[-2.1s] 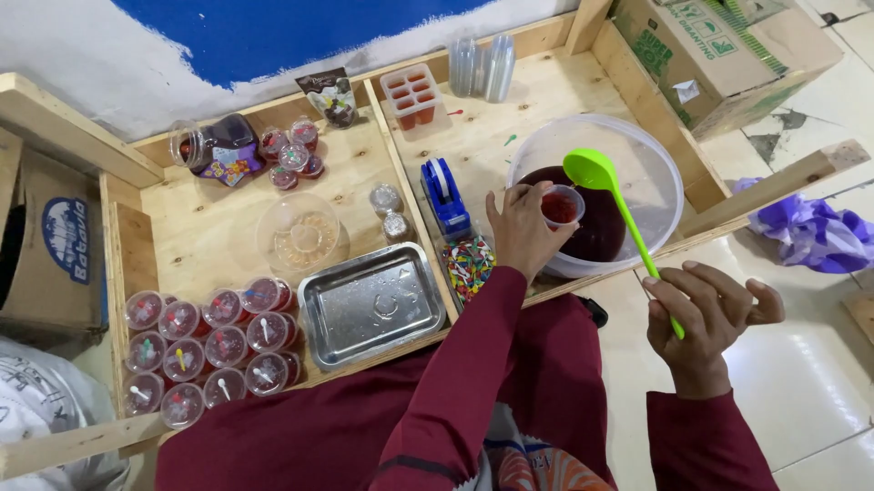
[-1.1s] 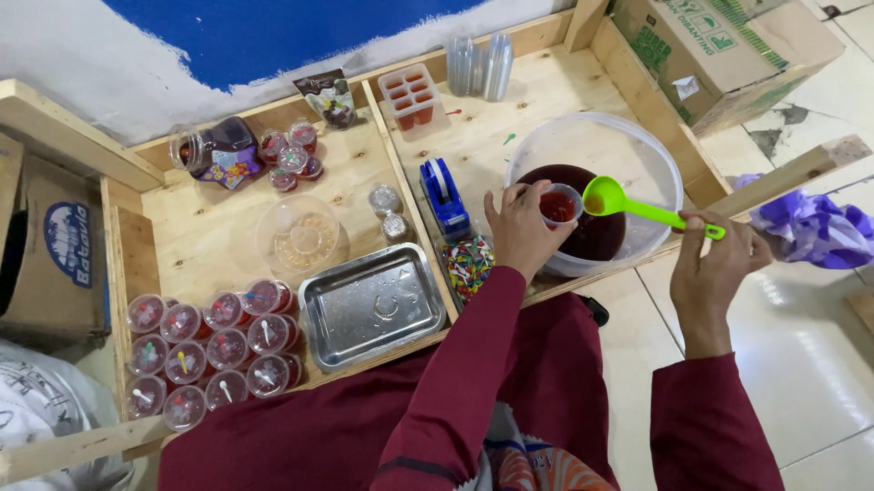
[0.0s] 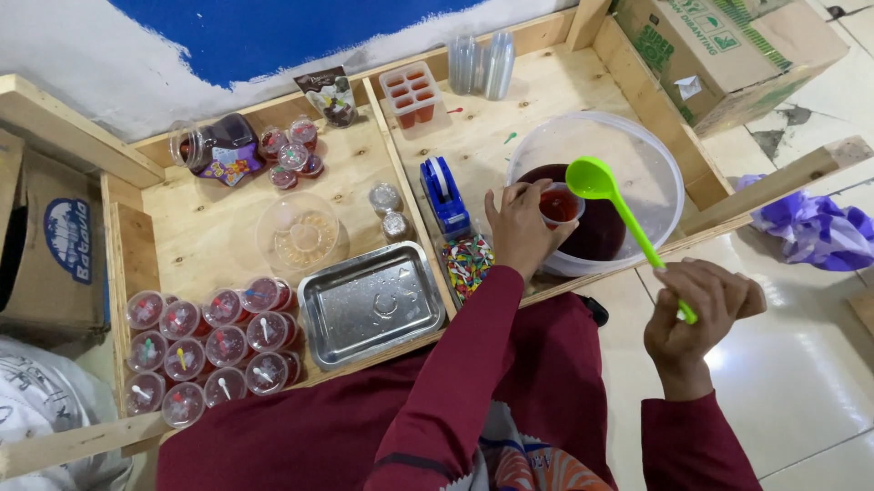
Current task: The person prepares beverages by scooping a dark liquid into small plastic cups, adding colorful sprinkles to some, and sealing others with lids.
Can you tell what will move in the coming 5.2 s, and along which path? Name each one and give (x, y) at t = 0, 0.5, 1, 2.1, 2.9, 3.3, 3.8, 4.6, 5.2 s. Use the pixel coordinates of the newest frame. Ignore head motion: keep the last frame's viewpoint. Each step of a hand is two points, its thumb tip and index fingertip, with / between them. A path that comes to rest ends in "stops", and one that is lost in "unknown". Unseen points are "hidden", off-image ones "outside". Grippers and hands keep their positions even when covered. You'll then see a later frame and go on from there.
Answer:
green plastic ladle: (620, 207) (655, 235) (601, 240) (426, 288) (414, 277) stops
small plastic cup of red drink: (560, 206) (560, 199) (437, 229) (387, 303) (379, 303) stops
clear round cup lid: hidden hidden hidden hidden hidden hidden hidden (281, 203) (358, 343)
left hand: (576, 224)/(551, 185) (580, 216)/(555, 179) (456, 249)/(424, 208) (396, 319)/(371, 290) (330, 317)/(312, 291) (289, 292)/(297, 283) (266, 289)/(266, 277) (270, 289)/(268, 278) (335, 336)/(362, 336)
right hand: (671, 284)/(662, 275) (731, 293)/(718, 283) (678, 303)/(664, 297) (433, 348)/(438, 327) (386, 297)/(380, 277) (301, 238)/(291, 219) (272, 236)/(258, 199) (288, 200)/(288, 199) (370, 341)/(357, 349)

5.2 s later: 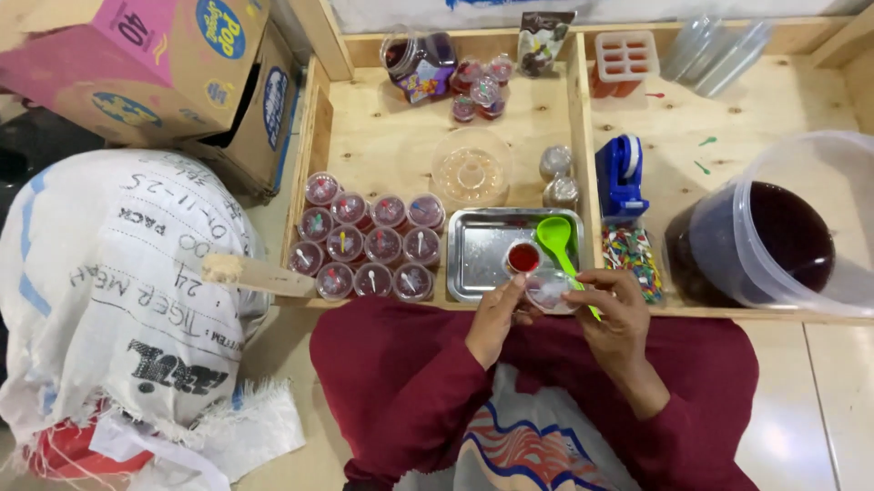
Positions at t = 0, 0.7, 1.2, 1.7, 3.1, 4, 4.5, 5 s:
clear round cup lid: (549, 289) (578, 324) (556, 318) (540, 262) (515, 259) (527, 270) stops
left hand: (521, 275)/(539, 285) (566, 322)/(558, 309) (545, 315)/(540, 303) (506, 259)/(504, 249) (515, 257)/(516, 246) (518, 274)/(519, 251) (520, 260)/(516, 259) (528, 261)/(533, 252)
right hand: (570, 292)/(564, 295) (596, 336)/(607, 310) (548, 342)/(566, 293) (536, 280)/(547, 241) (523, 273)/(532, 247) (536, 286)/(524, 252) (534, 272)/(530, 258) (534, 283)/(542, 258)

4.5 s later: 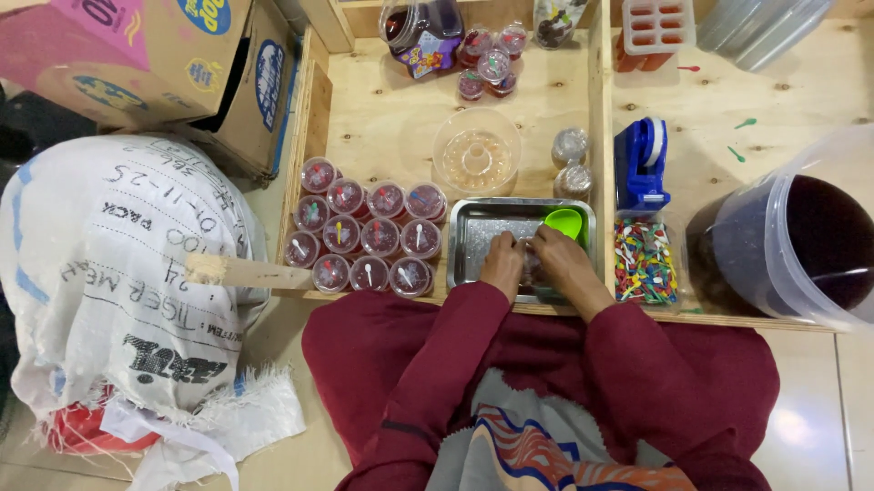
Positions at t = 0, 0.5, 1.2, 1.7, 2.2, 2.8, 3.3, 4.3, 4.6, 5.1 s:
left hand: (524, 250)/(519, 248) (531, 253)/(538, 242) (525, 260)/(520, 249) (521, 255)/(520, 255) (516, 269)/(532, 233) (519, 265)/(519, 250) (518, 251)/(523, 253) (515, 263)/(521, 251) (519, 256)/(520, 253) (521, 262)/(528, 249)
right hand: (538, 263)/(534, 248) (538, 274)/(547, 247) (540, 278)/(530, 248) (533, 282)/(535, 252) (521, 282)/(545, 249) (540, 276)/(528, 247) (521, 280)/(541, 255) (534, 286)/(531, 249) (535, 264)/(535, 255) (538, 279)/(540, 251)

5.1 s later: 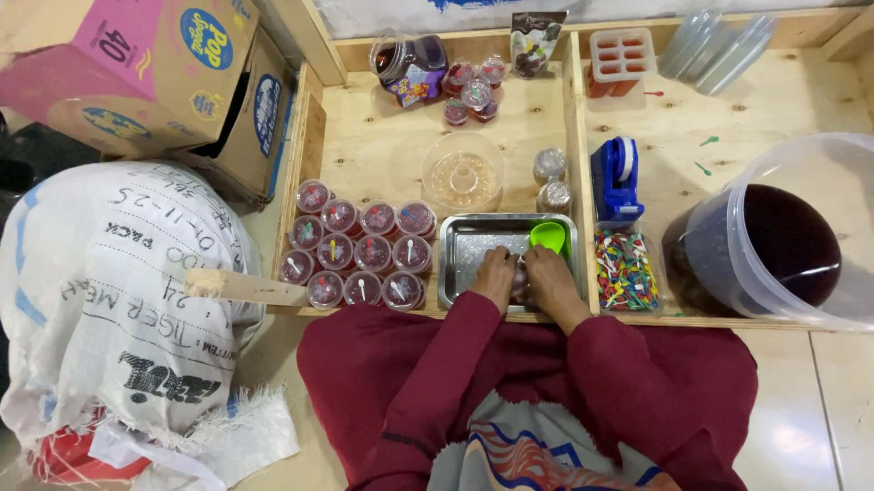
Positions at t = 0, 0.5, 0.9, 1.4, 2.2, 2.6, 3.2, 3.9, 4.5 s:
tiny white plastic spoon: hidden hidden hidden hidden hidden hidden (603, 262) (516, 268) (508, 265)
left hand: (511, 271)/(517, 259) (517, 298)/(507, 259) (506, 279)/(508, 258) (504, 272)/(512, 248) (603, 272)/(617, 245) (601, 275)/(613, 243) (602, 257)/(599, 253) (495, 283)/(493, 256) (496, 286)/(499, 265)
right hand: (529, 289)/(528, 262) (534, 286)/(520, 258) (528, 285)/(525, 264) (521, 281)/(523, 255) (612, 268)/(615, 262) (606, 267)/(610, 266) (602, 268)/(604, 261) (527, 271)/(532, 274) (520, 263)/(526, 269)

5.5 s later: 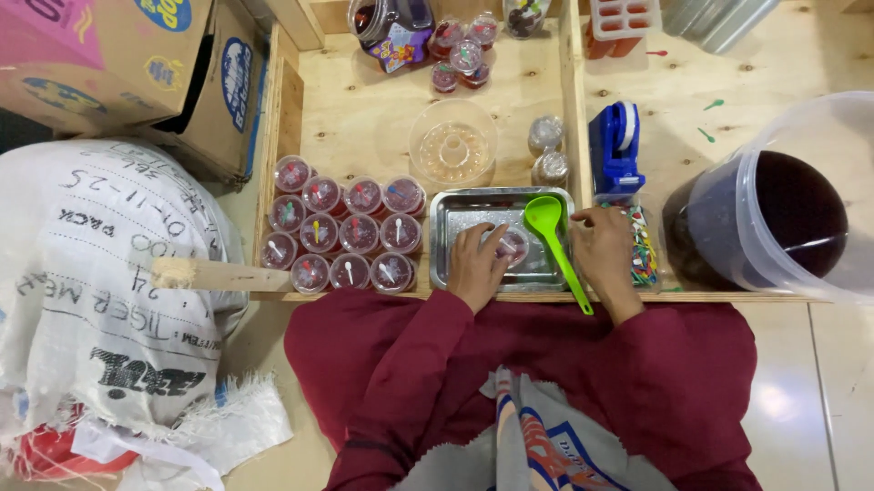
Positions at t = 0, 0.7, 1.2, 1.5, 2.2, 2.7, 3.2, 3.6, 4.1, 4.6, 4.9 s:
strip of clear tape: hidden hidden hidden hidden (619, 192) (619, 199) (577, 231) (539, 246) (519, 255) (503, 247) (504, 245)
left hand: (507, 259)/(505, 227) (606, 220)/(615, 183) (605, 212)/(614, 181) (604, 208)/(616, 182) (605, 203)/(624, 183) (603, 205)/(610, 177) (578, 234)/(574, 229) (528, 246)/(523, 244) (514, 256)/(508, 250) (490, 251)/(480, 231) (500, 254)/(490, 231)
right hand: (571, 228)/(575, 220) (624, 174)/(630, 171) (630, 163)/(625, 171) (627, 186)/(621, 193) (622, 192)/(622, 198) (626, 194)/(619, 199) (584, 233)/(582, 233) (561, 249)/(550, 242) (527, 253)/(530, 253) (517, 248)/(524, 243) (515, 244)/(522, 241)

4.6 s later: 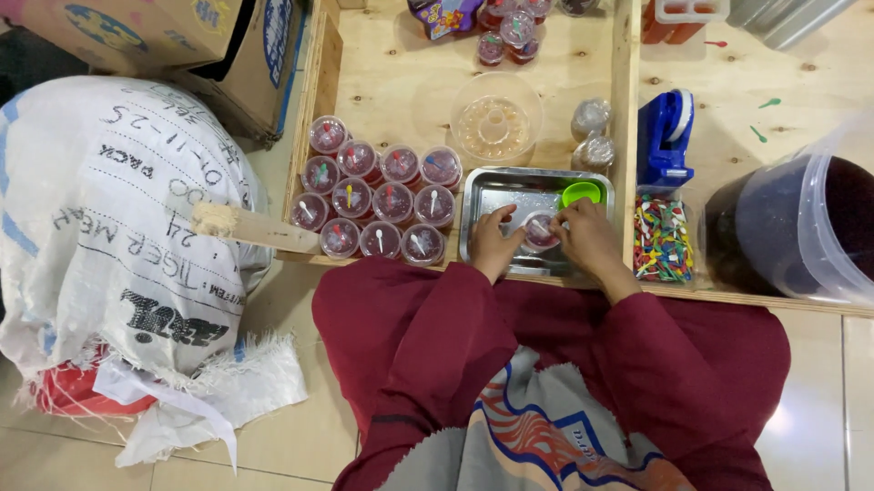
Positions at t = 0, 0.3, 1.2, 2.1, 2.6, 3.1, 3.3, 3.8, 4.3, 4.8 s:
small plastic cup of red drink: (539, 232) (539, 232) (538, 229) (537, 227) (538, 226) (539, 227) (536, 229) (535, 228) (527, 222) (397, 201)
clear round cup lid: (539, 229) (539, 229) (538, 226) (537, 226) (538, 223) (539, 224) (536, 226) (534, 226) (526, 219) (397, 193)
tiny white plastic spoon: (539, 229) (539, 229) (537, 225) (537, 225) (538, 223) (539, 224) (536, 226) (534, 225) (526, 219) (396, 192)
strip of clear tape: (538, 228) (538, 226) (538, 224) (537, 224) (538, 223) (539, 224) (536, 226) (535, 226) (528, 219) (400, 191)
left hand: (524, 231)/(515, 209) (534, 234)/(524, 211) (539, 232)/(531, 215) (537, 230)/(533, 211) (538, 246)/(527, 206) (537, 248)/(527, 211) (534, 252)/(526, 214) (536, 246)/(528, 206) (532, 240)/(514, 198) (397, 233)/(365, 208)
right hand: (553, 230)/(561, 225) (549, 226)/(556, 223) (546, 228)/(554, 223) (546, 220)/(550, 212) (554, 239)/(550, 202) (551, 244)/(543, 210) (547, 248)/(544, 214) (542, 246)/(543, 206) (540, 213)/(540, 202) (417, 181)/(417, 170)

